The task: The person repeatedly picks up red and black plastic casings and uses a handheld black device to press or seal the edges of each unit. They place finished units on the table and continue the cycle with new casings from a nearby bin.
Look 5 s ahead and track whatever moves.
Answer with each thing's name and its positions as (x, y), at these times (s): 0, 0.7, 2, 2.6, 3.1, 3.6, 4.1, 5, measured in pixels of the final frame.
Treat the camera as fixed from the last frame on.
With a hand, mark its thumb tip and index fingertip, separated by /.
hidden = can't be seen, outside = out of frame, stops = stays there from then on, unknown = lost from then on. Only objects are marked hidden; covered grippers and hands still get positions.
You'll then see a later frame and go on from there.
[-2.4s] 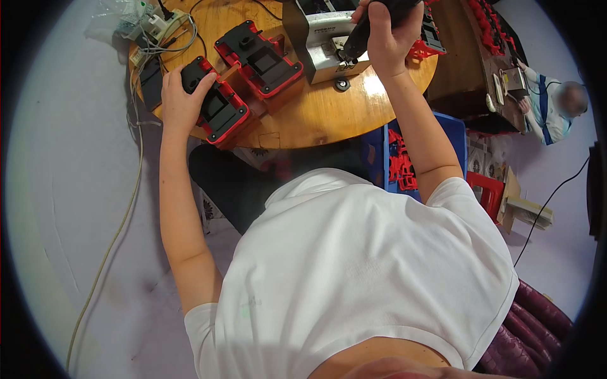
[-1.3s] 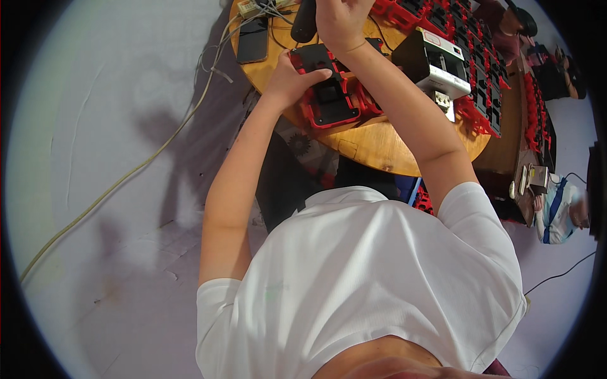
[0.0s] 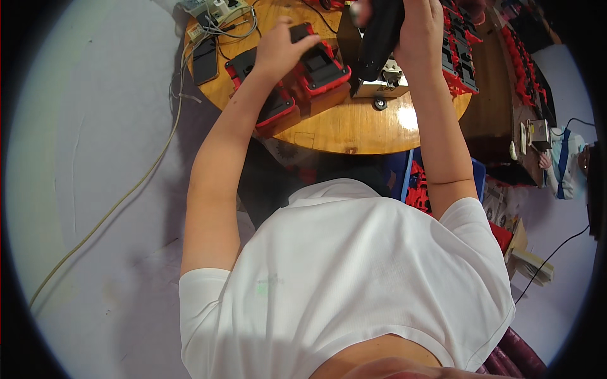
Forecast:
black electric screwdriver: (381, 33) (338, 77) (306, 53) (349, 14) (517, 25) (500, 33) (509, 62) (467, 68)
red and black plastic casing: (265, 93) (253, 116) (465, 130) hidden hidden hidden hidden hidden
red and black plastic casing: hidden hidden hidden outside outside outside outside (254, 78)
red and black plastic casing: hidden hidden hidden outside outside outside outside (308, 59)
left hand: (321, 40)/(291, 23) (292, 83)/(282, 88) (490, 138)/(464, 135) outside outside (341, 6)/outside (299, 15)/outside (300, 98)/(289, 58)
right hand: outside (324, 69)/(326, 58) (296, 82)/(306, 66) (333, 2)/outside unknown

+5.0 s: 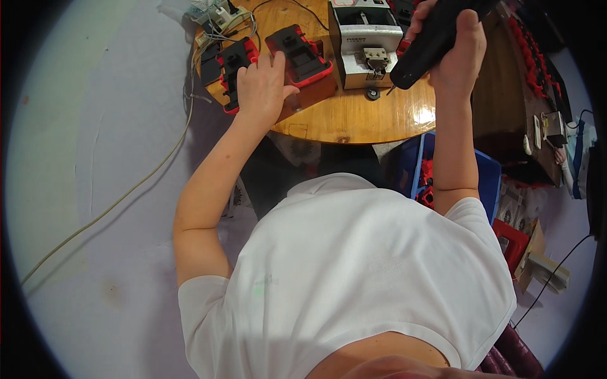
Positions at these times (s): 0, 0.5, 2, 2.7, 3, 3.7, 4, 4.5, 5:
black electric screwdriver: (434, 38) (427, 33) (411, 37) (364, 37) (335, 37) (320, 38) (381, 27) (396, 40) (383, 42)
red and black plastic casing: (239, 74) (240, 74) (254, 85) stops
left hand: (294, 92)/(280, 55) (289, 83)/(256, 53) (311, 55)/(297, 25) (297, 49)/(272, 34) (300, 50)/(272, 34) (299, 53)/(273, 36) (299, 50)/(271, 35) (267, 51)/(253, 41) (266, 50)/(254, 41)
right hand: (478, 9)/outside (454, 9)/outside (413, 22)/(427, 6) outside outside (327, 1)/outside outside (410, 17)/(418, 4) (392, 6)/outside

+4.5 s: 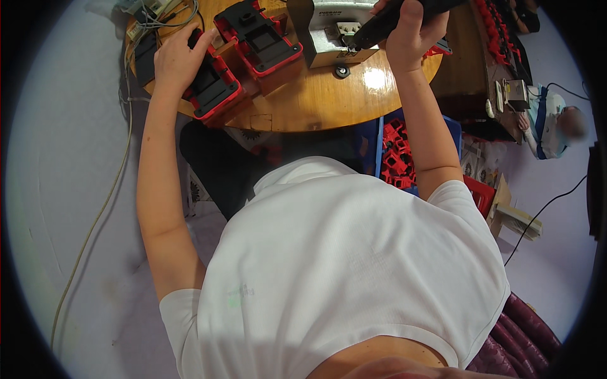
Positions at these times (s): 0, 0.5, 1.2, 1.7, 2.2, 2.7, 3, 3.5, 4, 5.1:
black electric screwdriver: (389, 19) (371, 20) (265, 34) (337, 16) (369, 21) (379, 18) (362, 22) (265, 31) (162, 15) (393, 11)
red and black plastic casing: (206, 81) (205, 81) (199, 85) (202, 82) (207, 81) (208, 80) (208, 81) (200, 83) (197, 97) (208, 76)
left hand: (213, 33)/(193, 24) (212, 33)/(194, 24) (225, 37)/(222, 14) (218, 37)/(198, 19) (219, 36)/(198, 21) (219, 36)/(198, 21) (219, 36)/(198, 20) (223, 34)/(202, 19) (212, 42)/(199, 31) (217, 37)/(198, 24)
right hand: outside outside outside outside outside outside outside outside (148, 95)/(168, 16) outside

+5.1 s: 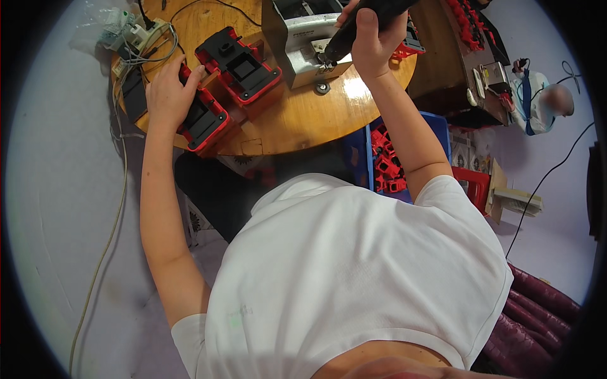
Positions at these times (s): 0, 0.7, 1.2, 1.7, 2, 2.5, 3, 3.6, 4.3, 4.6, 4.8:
black electric screwdriver: (360, 24) (210, 79) (145, 144) (285, 42) (353, 22) (344, 26) outside outside outside outside outside
left hand: (200, 69)/(180, 57) (202, 67)/(185, 52) (199, 80)/(179, 52) (203, 66)/(185, 52) (201, 70)/(196, 49) (201, 69)/(196, 48) (201, 66)/(199, 48) (203, 72)/(218, 37) (200, 67)/(201, 50) stops
right hand: (365, 8)/outside outside (125, 137)/(127, 56) outside (363, 3)/outside outside outside outside outside outside outside

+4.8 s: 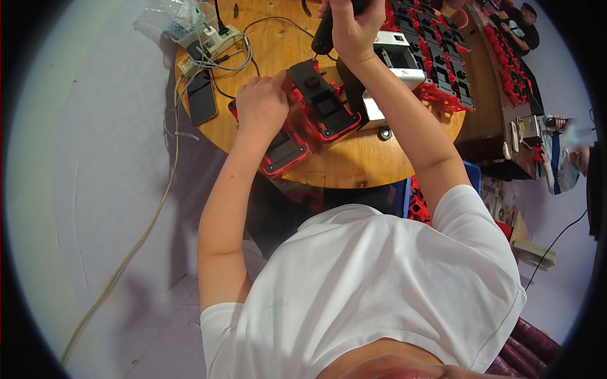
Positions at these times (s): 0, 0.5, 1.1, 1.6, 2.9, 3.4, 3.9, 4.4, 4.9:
black electric screwdriver: (328, 27) outside (472, 101) (454, 95) (291, 40) (291, 41) (298, 41) (412, 50) (445, 92)
left hand: (279, 91)/(282, 73) (269, 94)/(273, 76) (271, 86)/(273, 72) (274, 86)/(274, 71) (283, 89)/(271, 76) (284, 89)/(271, 76) (286, 89)/(273, 77) (279, 87)/(270, 76) (274, 86)/(263, 76)
right hand: outside (303, 13)/outside (482, 90)/(474, 81) (462, 93)/(458, 73) outside outside outside (424, 22)/(433, 17) (458, 86)/(460, 66)

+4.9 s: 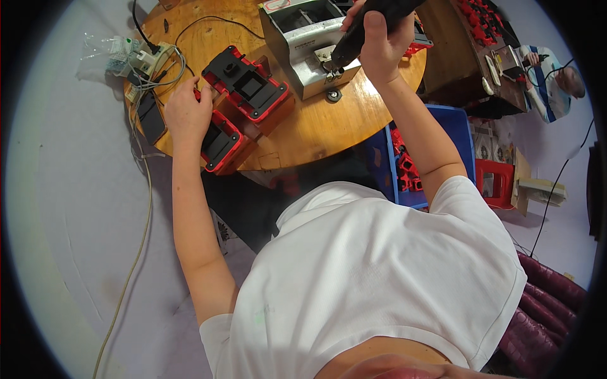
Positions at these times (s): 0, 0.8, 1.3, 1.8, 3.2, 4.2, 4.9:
black electric screwdriver: (365, 27) (202, 39) (181, 56) (282, 32) (161, 69) (156, 80) (343, 28)
red and black plastic casing: (213, 135) (213, 129) (219, 127) (215, 131) (221, 124) (223, 122) (214, 128)
left hand: (206, 85)/(195, 80) (209, 95)/(184, 88) (209, 94)/(183, 89) (207, 95)/(186, 92) (212, 92)/(188, 90) (214, 92)/(193, 93) (205, 95)/(186, 90)
right hand: (374, 13)/outside outside (152, 14)/outside outside (139, 26)/(150, 5) (122, 58)/(131, 35) (341, 9)/outside

